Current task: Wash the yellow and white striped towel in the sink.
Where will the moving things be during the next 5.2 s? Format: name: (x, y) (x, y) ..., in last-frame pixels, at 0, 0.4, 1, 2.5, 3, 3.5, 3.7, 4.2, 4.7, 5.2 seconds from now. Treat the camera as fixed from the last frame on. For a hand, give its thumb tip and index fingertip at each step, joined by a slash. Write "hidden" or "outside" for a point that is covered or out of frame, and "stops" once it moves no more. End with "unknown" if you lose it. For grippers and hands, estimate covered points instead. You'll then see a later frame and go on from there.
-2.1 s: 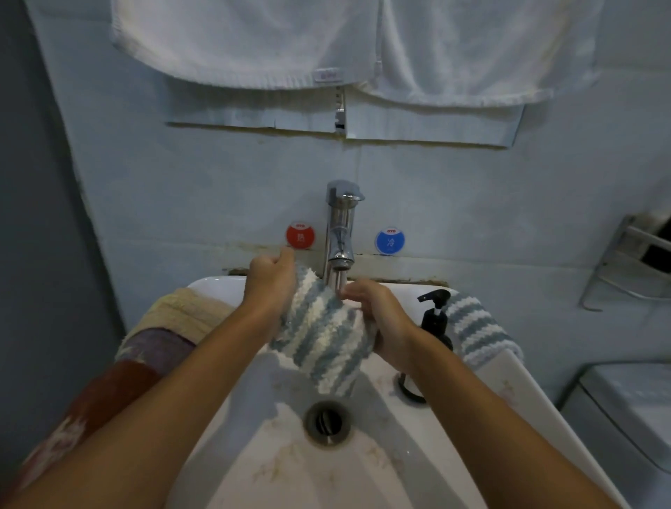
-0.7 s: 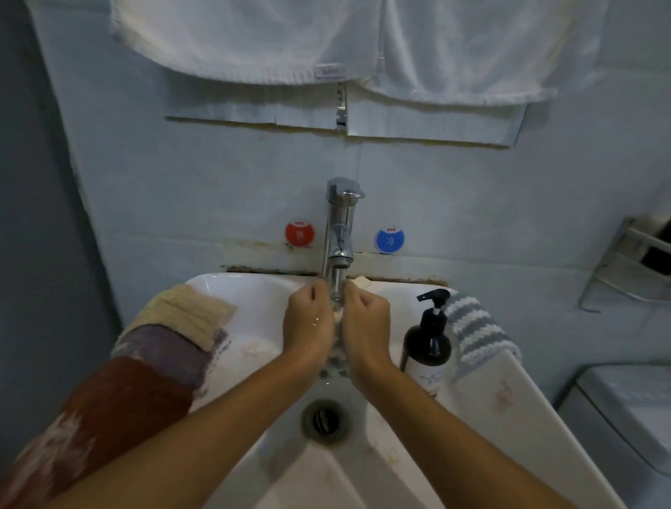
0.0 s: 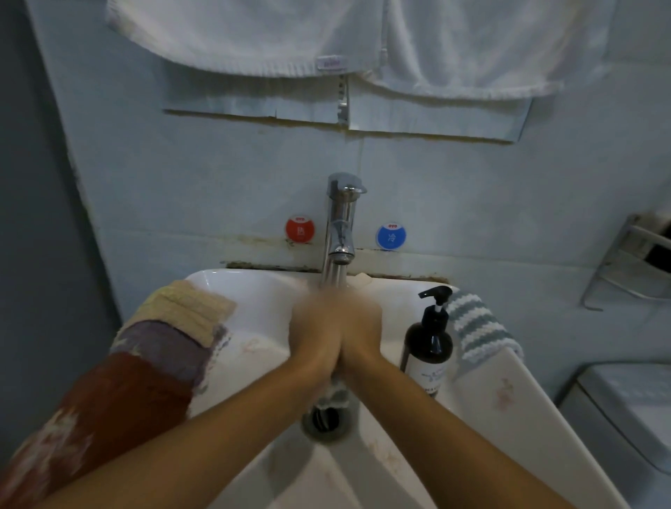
gray and white striped towel: (334, 392) (327, 386) (334, 389) (335, 382) (341, 337) (339, 322) (344, 333) (354, 341) (340, 331) (334, 370)
right hand: (332, 291)/(321, 307) (325, 288)/(307, 304) (321, 285)/(307, 303) (328, 291)/(315, 306) (368, 277)/(359, 301) (384, 243)/(374, 257) (366, 199)/(371, 186) (360, 171)/(363, 178) (365, 241)/(358, 268) (338, 273)/(324, 299)

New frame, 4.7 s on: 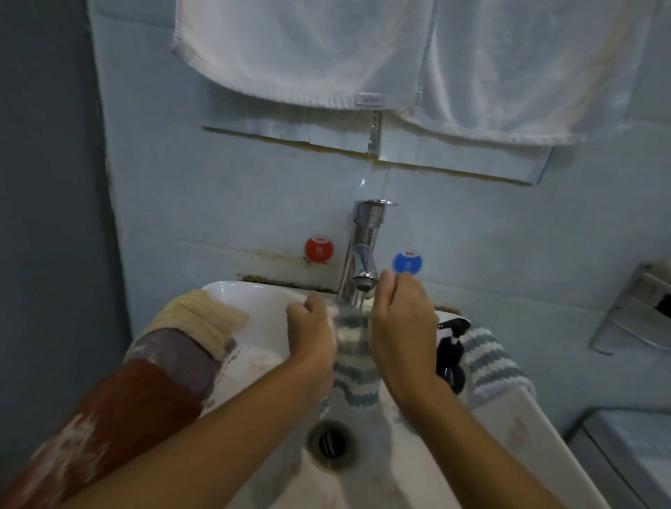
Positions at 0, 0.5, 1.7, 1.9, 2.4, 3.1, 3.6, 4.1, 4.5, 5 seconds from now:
gray and white striped towel: (353, 355) (347, 395) (348, 405) (343, 405) (346, 406) (368, 365) (338, 343) (350, 387) (354, 379) (349, 404)
left hand: (309, 293)/(321, 308) (334, 297)/(345, 310) (336, 298)/(349, 312) (337, 307)/(349, 321) (338, 305)/(351, 321) (349, 291)/(356, 313) (295, 262)/(300, 281) (333, 316)/(350, 339) (338, 303)/(355, 321) (344, 318)/(352, 331)
right hand: (388, 268)/(379, 294) (356, 297)/(340, 321) (353, 310)/(335, 323) (353, 310)/(335, 327) (355, 311)/(339, 324) (354, 320)/(347, 312) (354, 301)/(345, 339) (345, 306)/(328, 325) (355, 314)/(332, 331) (357, 305)/(333, 327)

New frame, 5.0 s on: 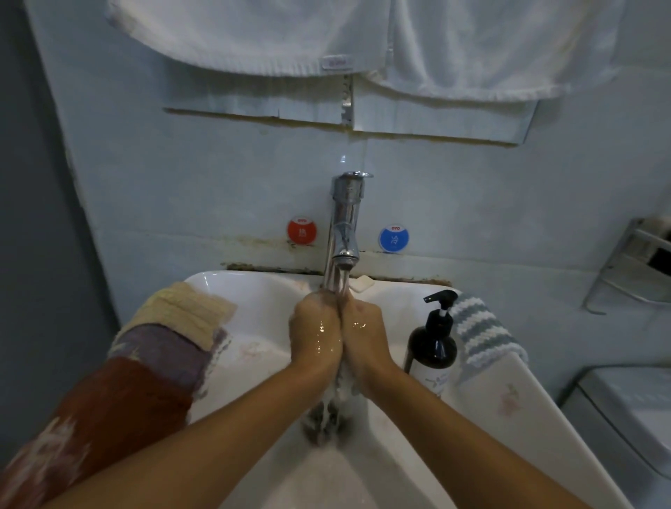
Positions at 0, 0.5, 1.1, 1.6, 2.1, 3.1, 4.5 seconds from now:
gray and white striped towel: (341, 383) (344, 340) (336, 310) (340, 314) (346, 331) (333, 334) (337, 376)
left hand: (331, 298)/(339, 311) (332, 291)/(346, 302) (320, 289)/(338, 307) (319, 294)/(335, 308) (312, 273)/(334, 288) (291, 286)/(311, 294) (327, 289)/(344, 305)
right hand: (342, 284)/(319, 308) (338, 291)/(321, 309) (342, 282)/(331, 295) (330, 298)/(320, 317) (352, 265)/(341, 289) (329, 281)/(331, 285) (339, 284)/(322, 304)

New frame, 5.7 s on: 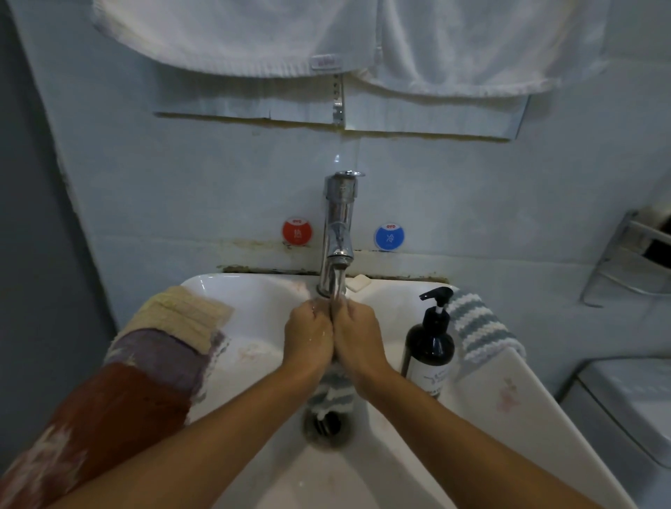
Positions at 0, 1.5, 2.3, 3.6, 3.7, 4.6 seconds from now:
gray and white striped towel: (333, 386) (356, 345) (317, 318) (336, 340) (342, 344) (332, 329)
left hand: (320, 298)/(336, 314) (329, 272)/(345, 288) (255, 262)/(275, 275) (323, 297)/(338, 312) (324, 294)/(339, 311) (308, 280)/(323, 291)
right hand: (336, 295)/(318, 314) (334, 279)/(322, 287) (346, 324)/(339, 328) (333, 301)/(317, 316) (339, 303)/(321, 323) (338, 287)/(305, 321)

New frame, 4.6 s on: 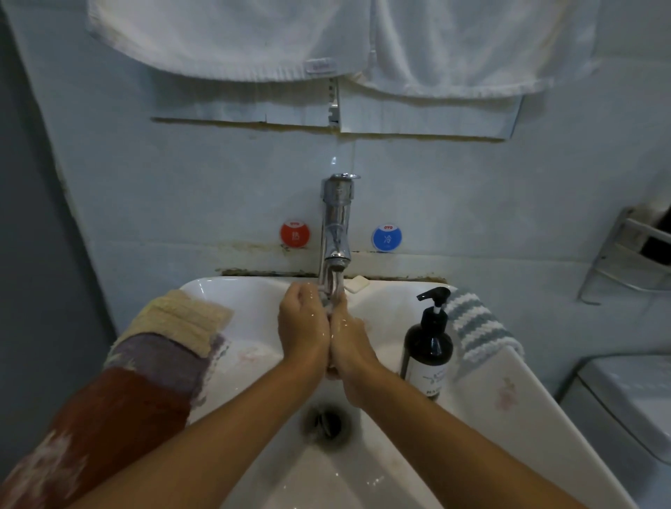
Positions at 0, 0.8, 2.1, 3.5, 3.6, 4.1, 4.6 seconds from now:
gray and white striped towel: (330, 331) (347, 334) hidden (325, 318) (324, 314) (335, 349) (339, 349)
left hand: (306, 282)/(321, 293) (329, 289)/(339, 297) (333, 291)/(337, 290) (288, 283)/(312, 290) (292, 283)/(318, 292) (321, 287)/(331, 300) (320, 289)/(333, 309)
right hand: (336, 289)/(303, 323) (349, 273)/(319, 310) (332, 295)/(318, 310) (379, 247)/(379, 212) (359, 276)/(348, 288) (336, 291)/(313, 311) (344, 306)/(326, 327)

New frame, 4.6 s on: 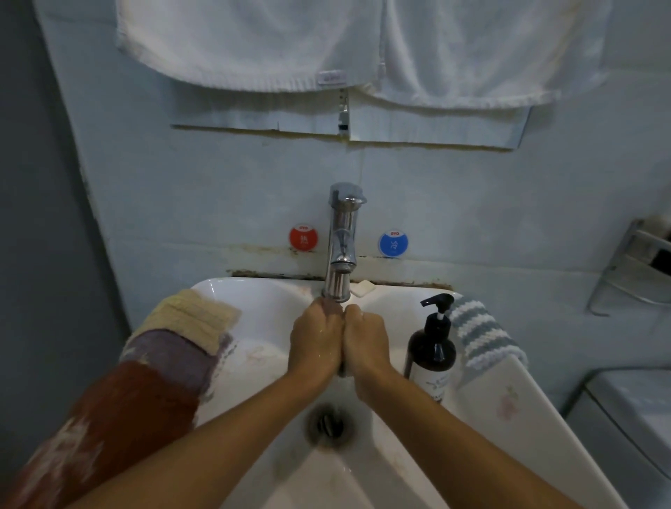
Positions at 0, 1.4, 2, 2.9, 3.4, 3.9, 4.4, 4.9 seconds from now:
gray and white striped towel: (343, 352) (302, 337) (303, 340) (285, 357) (299, 352) (319, 343) (321, 317) (345, 334)
left hand: (326, 292)/(338, 312) (286, 295)/(299, 268) (276, 257)/(286, 261) (294, 258)/(291, 247) (295, 252)/(290, 244) (307, 286)/(307, 275) (294, 255)/(286, 245) (327, 266)/(347, 282)
right hand: (349, 309)/(331, 330) (307, 303)/(312, 289) (310, 278)/(295, 289) (286, 282)/(288, 273) (307, 260)/(307, 267) (327, 250)/(324, 251) (362, 237)/(360, 261) (373, 222)/(366, 238)

